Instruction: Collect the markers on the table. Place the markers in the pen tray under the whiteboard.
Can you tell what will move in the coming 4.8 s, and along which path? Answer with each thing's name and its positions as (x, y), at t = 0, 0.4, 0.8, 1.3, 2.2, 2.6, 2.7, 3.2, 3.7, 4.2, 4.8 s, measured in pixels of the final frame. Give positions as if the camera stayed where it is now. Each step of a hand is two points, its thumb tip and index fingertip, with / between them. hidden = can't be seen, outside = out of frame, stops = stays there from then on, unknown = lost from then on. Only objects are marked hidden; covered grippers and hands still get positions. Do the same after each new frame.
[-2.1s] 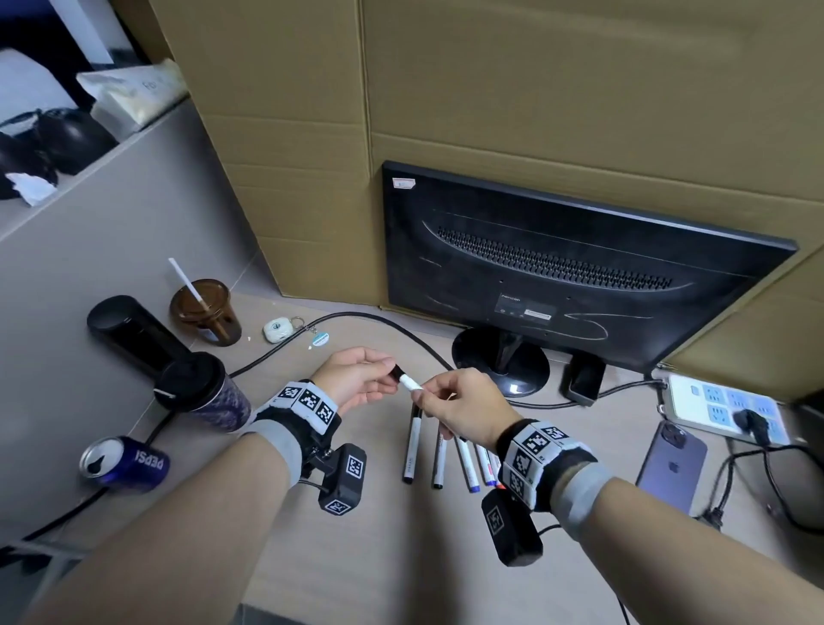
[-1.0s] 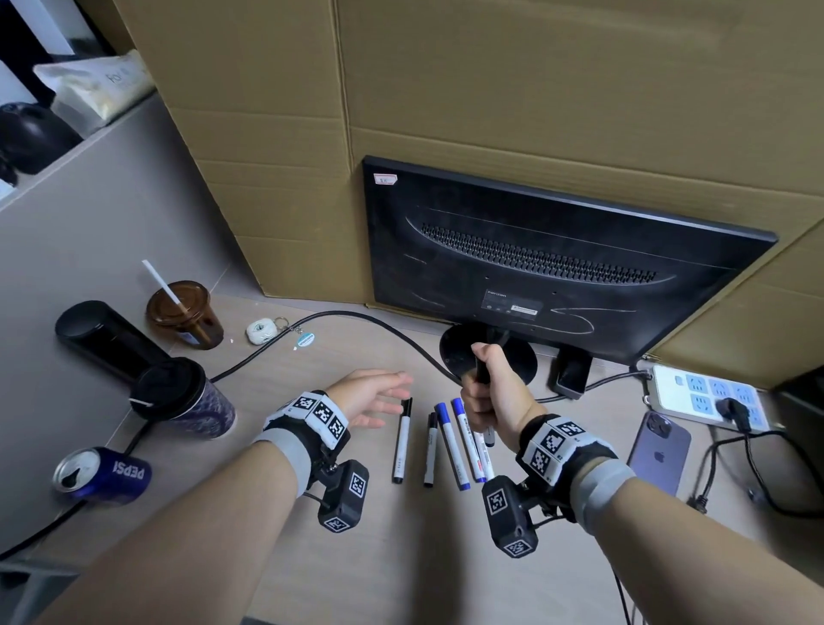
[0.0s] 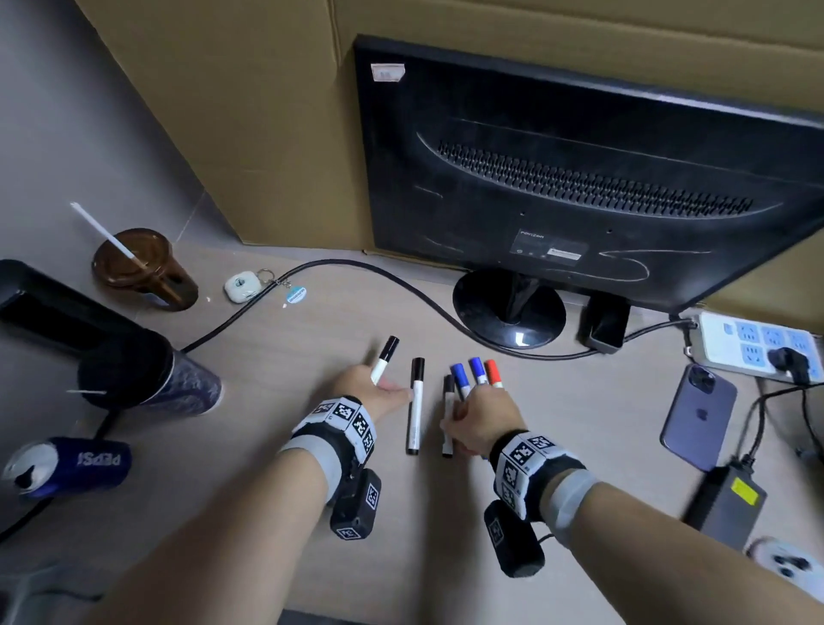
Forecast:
white marker with black cap: (380, 367) (401, 373) (406, 353) (400, 381) (323, 429) (217, 502) (186, 545) outside hidden hidden hidden
white marker with black cap: (416, 406) (408, 401) (412, 370) (406, 378) (331, 420) (218, 510) (187, 558) outside hidden hidden hidden
slim marker with dark cap: (448, 415) (442, 412) (427, 381) (410, 395) (343, 432) (248, 496) (221, 532) outside hidden hidden hidden
white marker with blue cap: (463, 389) (463, 389) (463, 389) (473, 405) (375, 436) (235, 569) outside outside hidden hidden hidden
white marker with blue cap: (482, 379) (482, 379) (482, 379) (487, 390) (392, 422) (273, 536) (242, 588) outside hidden hidden hidden
white marker with red cap: (496, 379) (496, 379) (496, 379) (499, 386) (393, 457) (263, 547) (234, 598) outside hidden hidden hidden
left hand: (411, 391)/(398, 395) (414, 405)/(403, 402) (432, 365)/(428, 363) (421, 377)/(419, 379) (380, 426)/(353, 424) (279, 504)/(267, 504) (254, 546)/(248, 538) outside unknown
right hand: (449, 412)/(463, 430) (438, 426)/(448, 433) (422, 394)/(436, 391) (459, 401)/(506, 387) (379, 391)/(381, 409) (262, 482)/(269, 510) (228, 527)/(238, 553) outside unknown

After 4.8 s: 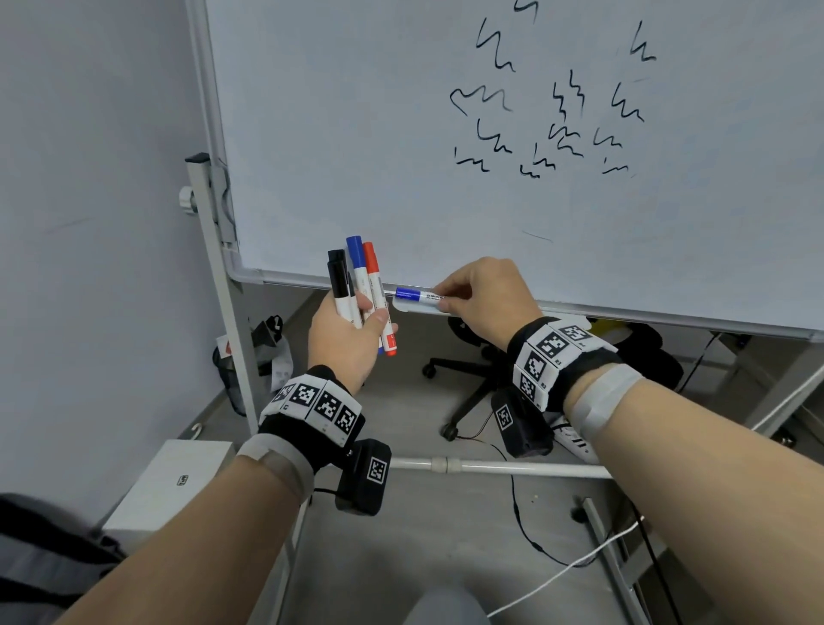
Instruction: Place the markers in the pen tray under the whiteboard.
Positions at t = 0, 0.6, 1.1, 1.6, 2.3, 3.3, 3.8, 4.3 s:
white marker with black cap: (341, 299) (338, 305) (344, 298) (337, 299) (343, 304) (353, 301) (355, 302) (356, 285)
slim marker with dark cap: (355, 309) (352, 314) (363, 308) (353, 307) (357, 309) (364, 305) (368, 306) (369, 281)
white marker with blue cap: (364, 289) (361, 292) (380, 288) (362, 287) (365, 286) (437, 266) (433, 292) (442, 293)
white marker with red cap: (380, 298) (378, 299) (395, 293) (439, 258) (431, 304) (440, 305) stops
left hand: (381, 309)/(367, 308) (377, 312)/(362, 311) (390, 310)/(377, 309) (377, 305)/(369, 304) (376, 310)/(370, 305) (382, 306)/(378, 302) (389, 307)/(384, 305) (384, 277)/(386, 285)
right hand: (442, 300)/(436, 290) (450, 297)/(439, 295) (422, 278)/(426, 269) (436, 262)/(435, 243) (441, 299)/(429, 295) (443, 270)/(439, 258) (443, 293)/(438, 282) (460, 248)/(455, 256)

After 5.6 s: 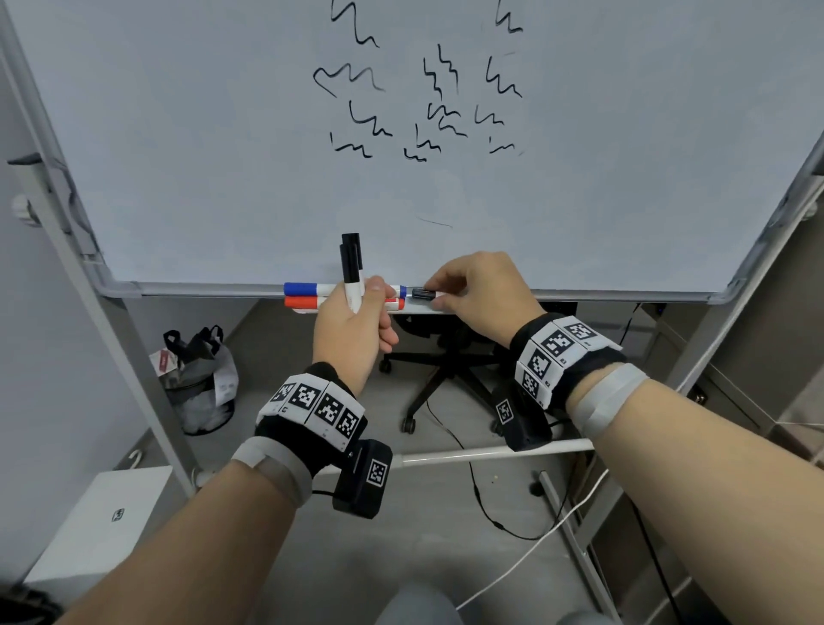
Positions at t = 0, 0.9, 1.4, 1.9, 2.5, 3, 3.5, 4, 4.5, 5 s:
white marker with black cap: (353, 289) (394, 315) (395, 302) (383, 301) (377, 302) (389, 307) (421, 287) (459, 254) (453, 293) (451, 294)
white marker with black cap: (359, 282) (406, 305) (488, 236) (457, 283) (446, 294) (454, 299) stops
slim marker with dark cap: (435, 295) (455, 309) stops
left hand: (374, 279)/(389, 296) (423, 282)/(436, 315) (419, 289)/(433, 293) (411, 289)/(407, 302) (402, 291)/(402, 301) (419, 290)/(422, 301) (430, 260)/(443, 256) (379, 267)/(346, 235) (340, 279)/(264, 279) (352, 289)/(273, 279)
right hand: (434, 302)/(428, 288) (423, 272)/(411, 292) (499, 214)/(493, 215) (456, 286)/(449, 276) (451, 292)/(439, 289) (442, 260)/(437, 261) (441, 298)/(442, 270) (465, 262)/(459, 249) (463, 293)/(457, 276) (464, 294)/(455, 280)

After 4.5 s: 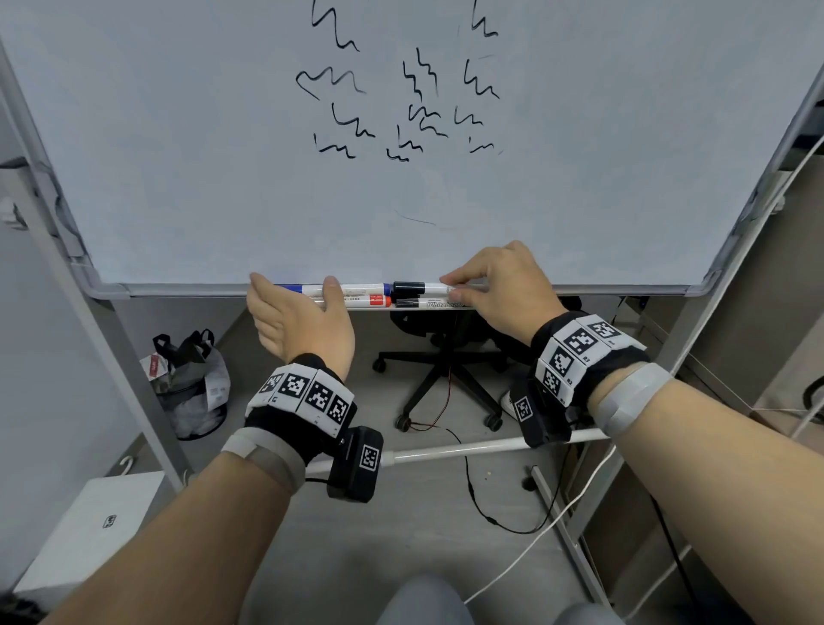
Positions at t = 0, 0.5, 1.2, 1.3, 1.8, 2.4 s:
left hand: (326, 278)/(251, 278) (339, 287)/(261, 278) (329, 283)/(263, 273) (325, 281)/(265, 267) (320, 295)/(262, 283) (319, 293)/(264, 282)
right hand: (448, 289)/(442, 273) (448, 291)/(440, 277) (463, 246)/(453, 239) (490, 214)/(476, 212) (489, 287)/(506, 270) (479, 293)/(493, 272)

